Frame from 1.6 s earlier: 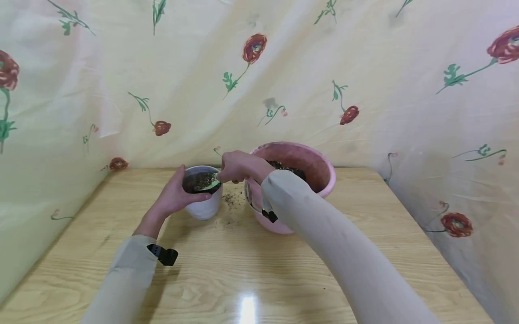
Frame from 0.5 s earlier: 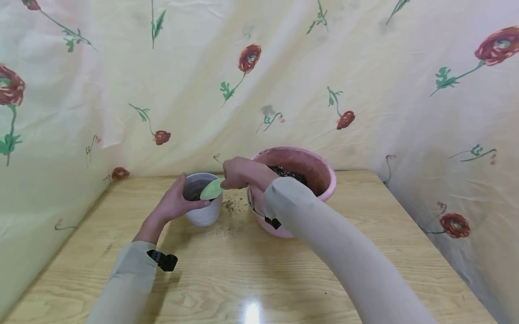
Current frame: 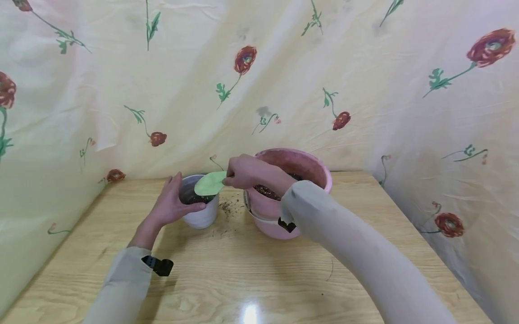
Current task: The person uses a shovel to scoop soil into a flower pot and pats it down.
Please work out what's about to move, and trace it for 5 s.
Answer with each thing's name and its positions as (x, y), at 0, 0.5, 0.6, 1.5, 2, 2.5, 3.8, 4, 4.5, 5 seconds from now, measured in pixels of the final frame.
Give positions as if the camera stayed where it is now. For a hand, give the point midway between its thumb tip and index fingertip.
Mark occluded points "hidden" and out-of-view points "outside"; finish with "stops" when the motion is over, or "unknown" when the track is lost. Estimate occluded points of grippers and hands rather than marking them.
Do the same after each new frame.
small light green garden shovel: (212, 183) (229, 169) (235, 167) (294, 171) (305, 173) (303, 178) (287, 182) (286, 181) (278, 181) (278, 182)
left hand: (201, 187) (221, 184) (228, 182) (273, 172) (271, 172) (273, 173) (269, 173) stops
right hand: (237, 186) (258, 175) (263, 174) (319, 171) (328, 169) (325, 174) (310, 178) (306, 181) (296, 182) (298, 184)

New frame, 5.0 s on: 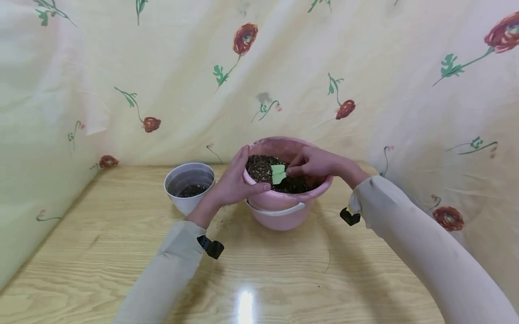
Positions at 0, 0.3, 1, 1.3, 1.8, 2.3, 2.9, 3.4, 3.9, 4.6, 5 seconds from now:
small light green garden shovel: (277, 173) (280, 168) (287, 162) (289, 157) (290, 156) (290, 153) (271, 156) (250, 157) (229, 156) (208, 156) (203, 156)
left hand: (267, 162) (267, 162) (268, 162) (268, 162) (268, 162) (268, 162) (243, 164) (224, 172) (202, 171) (190, 174) (191, 178)
right hand: (298, 175) (303, 171) (315, 169) (314, 164) (315, 166) (313, 161) (295, 161) (273, 161) (256, 165) (227, 161) (223, 161)

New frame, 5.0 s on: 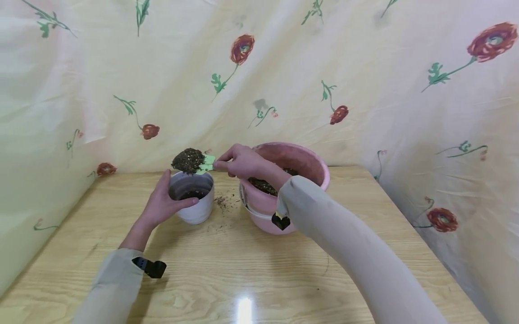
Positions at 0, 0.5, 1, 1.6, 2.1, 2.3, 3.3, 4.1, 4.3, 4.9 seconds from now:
small light green garden shovel: (203, 162) (200, 169) (200, 173) (202, 178) (201, 181) (202, 181) (202, 182) (205, 164) (216, 160) (256, 163)
right hand: (222, 166) (221, 173) (226, 175) (227, 174) (228, 175) (229, 174) (230, 175) (231, 164) (242, 162) (284, 165)

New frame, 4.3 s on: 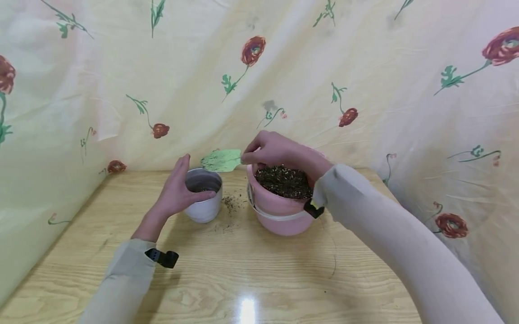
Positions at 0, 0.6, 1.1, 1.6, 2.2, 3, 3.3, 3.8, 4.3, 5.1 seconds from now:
small light green garden shovel: (225, 160) (265, 163) (295, 168) (307, 177) (309, 179) (311, 180) (309, 181) (309, 181) (298, 187) (297, 187)
left hand: (210, 173) (238, 171) (266, 167) (274, 170) (273, 170) unknown
right hand: (252, 162) (294, 166) (324, 171) (335, 176) (335, 177) (337, 177) (337, 177) (337, 174) (319, 181) (314, 181)

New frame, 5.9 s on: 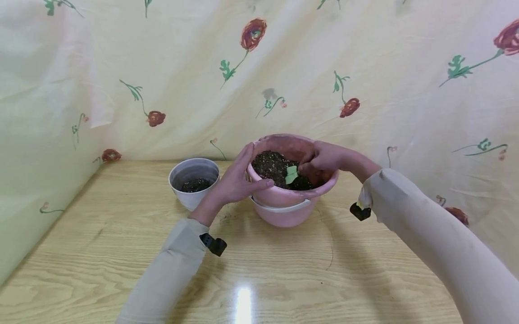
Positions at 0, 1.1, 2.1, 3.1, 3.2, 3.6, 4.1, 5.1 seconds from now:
small light green garden shovel: (291, 174) (288, 175) (285, 172) (294, 163) (294, 161) (294, 159) stops
right hand: (309, 172) (304, 175) (302, 173) (314, 163) stops

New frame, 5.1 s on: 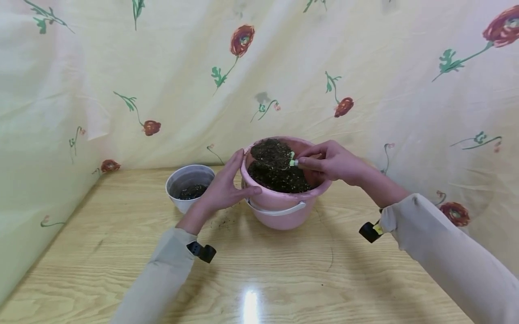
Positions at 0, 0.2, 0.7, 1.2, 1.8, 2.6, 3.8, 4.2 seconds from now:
small light green garden shovel: (286, 157) (282, 159) (273, 155) (260, 155) (238, 157) (217, 156) (200, 157) (202, 166)
right hand: (306, 164) (303, 165) (293, 161) (280, 160) (259, 160) (236, 158) (218, 159) (218, 167)

